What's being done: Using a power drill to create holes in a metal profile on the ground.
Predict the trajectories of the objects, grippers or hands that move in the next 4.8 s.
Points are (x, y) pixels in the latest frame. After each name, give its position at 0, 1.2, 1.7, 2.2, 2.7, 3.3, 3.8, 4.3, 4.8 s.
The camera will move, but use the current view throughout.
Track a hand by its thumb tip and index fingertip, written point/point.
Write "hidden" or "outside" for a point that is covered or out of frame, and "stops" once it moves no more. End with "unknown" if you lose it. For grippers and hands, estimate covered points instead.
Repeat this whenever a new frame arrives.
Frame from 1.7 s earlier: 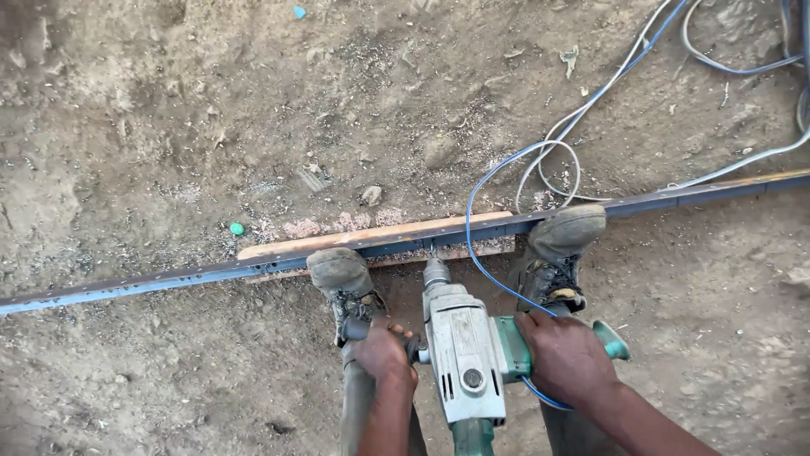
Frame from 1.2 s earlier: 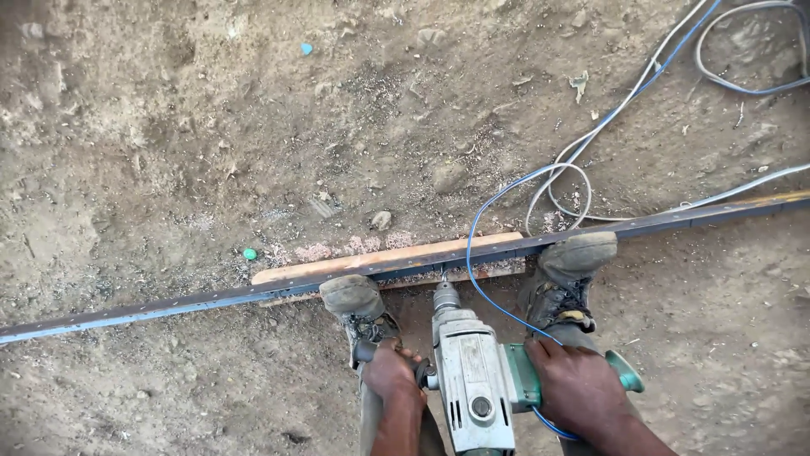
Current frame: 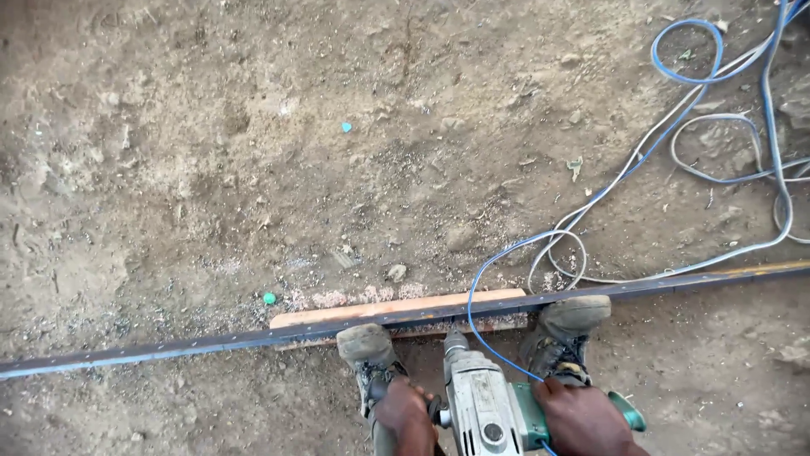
silver and green corded power drill: (485, 413) (489, 414) (487, 412) (489, 408) (485, 410) (491, 398) (487, 415) (522, 436) outside
left hand: (404, 385)/(406, 382) (418, 392)/(420, 397) (414, 400)/(403, 398) (412, 407)/(398, 398) (421, 404)/(414, 398) (418, 384)/(423, 390) (419, 391)/(420, 396) (436, 427)/(433, 430) outside
right hand: (555, 418)/(540, 395) (550, 413)/(545, 399) (552, 411)/(544, 397) (554, 408)/(542, 395) (557, 409)/(548, 396) (556, 385)/(554, 379) (556, 418)/(550, 400) (592, 434)/(564, 402) outside

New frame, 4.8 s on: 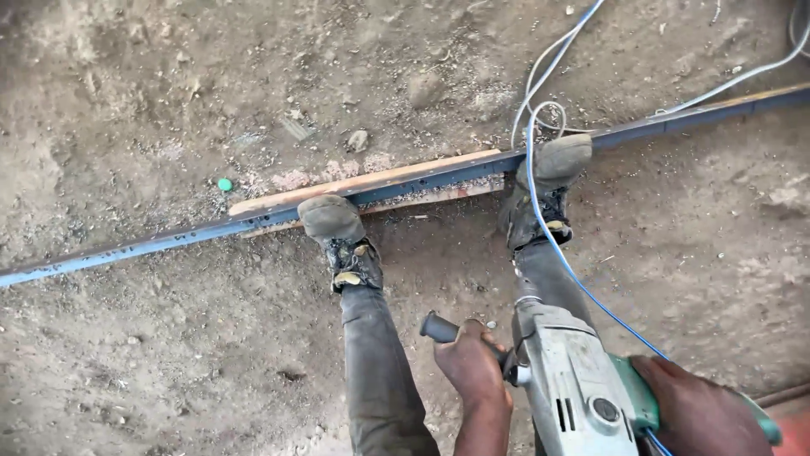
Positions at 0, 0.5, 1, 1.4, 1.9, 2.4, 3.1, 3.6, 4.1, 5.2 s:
silver and green corded power drill: (582, 395) (540, 272) (536, 274) (546, 254) (542, 236) (530, 251) (532, 255) (535, 253) stops
left hand: (480, 323)/(466, 317) (464, 213)/(452, 210) (469, 215)/(459, 219) (482, 195)/(476, 200) (471, 193)/(447, 194) (445, 182)/(435, 196) (435, 215)/(446, 224) (437, 216)/(447, 222) (443, 233)/(465, 243) (441, 218)/(454, 223)
right hand: (637, 417)/(630, 363) (596, 289)/(581, 261) (589, 288)/(577, 262) (601, 272)/(590, 257) (624, 258)/(608, 251) (600, 262)/(585, 245) (596, 249)/(595, 228) stops

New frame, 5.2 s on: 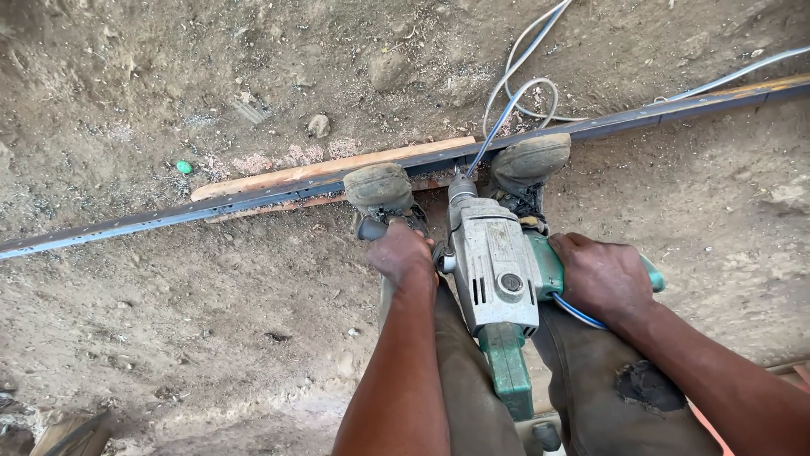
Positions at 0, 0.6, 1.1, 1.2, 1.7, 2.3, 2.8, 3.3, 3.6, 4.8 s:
left hand: (402, 229)/(415, 234) (400, 230)/(419, 234) (401, 230)/(415, 234) (395, 228)/(405, 232) (399, 236)/(383, 240) (399, 235)/(411, 240) (404, 240)/(421, 242) (394, 242)/(407, 243) (398, 235)/(416, 236) (401, 234)/(405, 240)
right hand: (552, 279)/(561, 252) (551, 277)/(559, 249) (557, 275)/(562, 248) (555, 271)/(562, 249) (570, 264)/(562, 249) (560, 276)/(568, 252) (566, 273)/(572, 253) (562, 275)/(573, 254) (559, 273)/(570, 252) (567, 273)/(571, 250)

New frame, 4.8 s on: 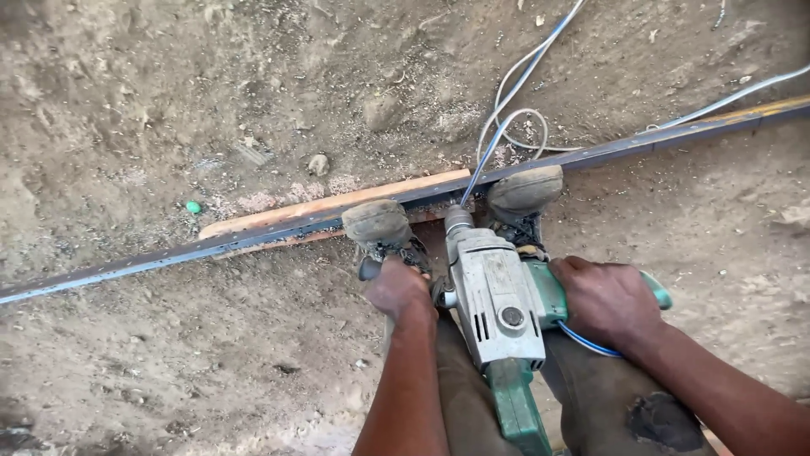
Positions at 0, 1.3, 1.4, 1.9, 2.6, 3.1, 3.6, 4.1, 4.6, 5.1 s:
left hand: (394, 267)/(399, 273) (392, 265)/(405, 272) (393, 266)/(406, 272) (393, 266)/(405, 272) (403, 278)/(409, 270) (396, 271)/(409, 273) (391, 270)/(407, 271) (384, 264)/(395, 270) (408, 275)/(400, 278) (407, 281)/(406, 283)

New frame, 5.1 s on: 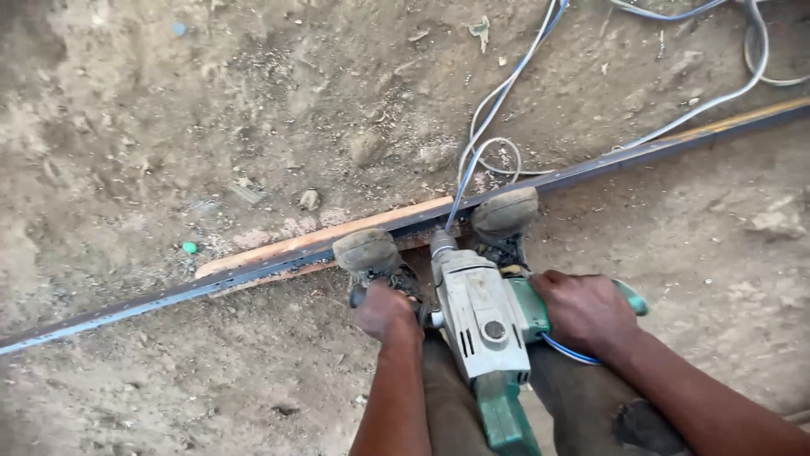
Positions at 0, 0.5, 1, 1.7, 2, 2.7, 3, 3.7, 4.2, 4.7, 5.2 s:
silver and green corded power drill: (482, 318) (489, 318) (478, 315) (484, 312) (481, 308) (488, 307) (490, 307) (487, 307) (508, 363) (492, 358) (470, 344)
left hand: (403, 305)/(402, 307) (404, 307)/(396, 307) (410, 306)/(397, 305) (400, 310)/(397, 310) (391, 292)/(398, 301) (403, 255)/(399, 265) (400, 273)/(399, 274) (398, 270)/(395, 276) (404, 291)/(400, 307) (404, 286)/(398, 297) (393, 272)/(388, 278)
right hand: (549, 310)/(547, 296) (541, 315)/(540, 294) (541, 312)/(540, 294) (542, 300)/(540, 286) (533, 300)/(535, 290) (539, 321)/(532, 300) (541, 313)/(538, 306) (548, 317)/(532, 291) (562, 383)/(557, 357) (542, 376)/(526, 340) (524, 367)/(511, 330)

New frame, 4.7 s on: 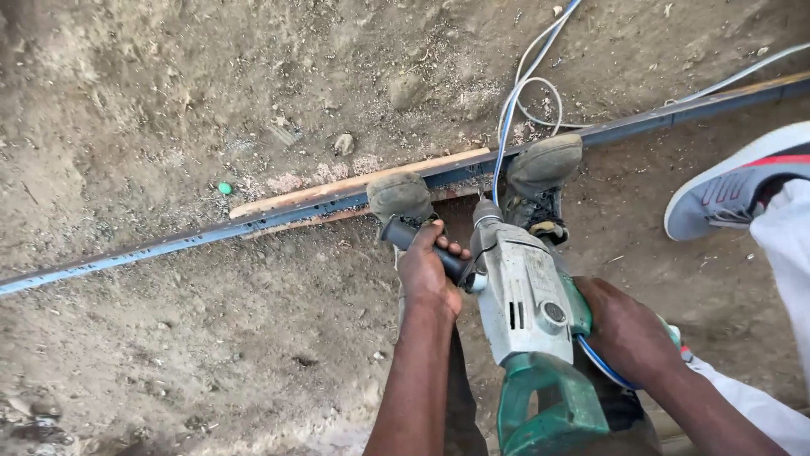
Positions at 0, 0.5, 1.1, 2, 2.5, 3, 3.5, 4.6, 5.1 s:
silver and green corded power drill: (528, 300) (504, 288) (522, 274) (538, 259) (559, 211) (542, 271) (553, 266) (557, 257) (565, 255)
left hand: (443, 223)/(436, 234) (432, 210)/(427, 216) (453, 199)/(447, 205) (448, 206)/(445, 208) (448, 211)/(449, 216) (451, 220)/(451, 227) (456, 231)/(453, 229) (454, 225)/(459, 229) (457, 229)/(454, 215)
right hand: (577, 324)/(562, 290) (557, 316)/(545, 280) (574, 303)/(563, 274) (589, 278)/(585, 248) (614, 202)/(597, 182) (608, 265)/(596, 242) (622, 259)/(610, 236) (624, 245)/(616, 231) (628, 241)/(615, 225)

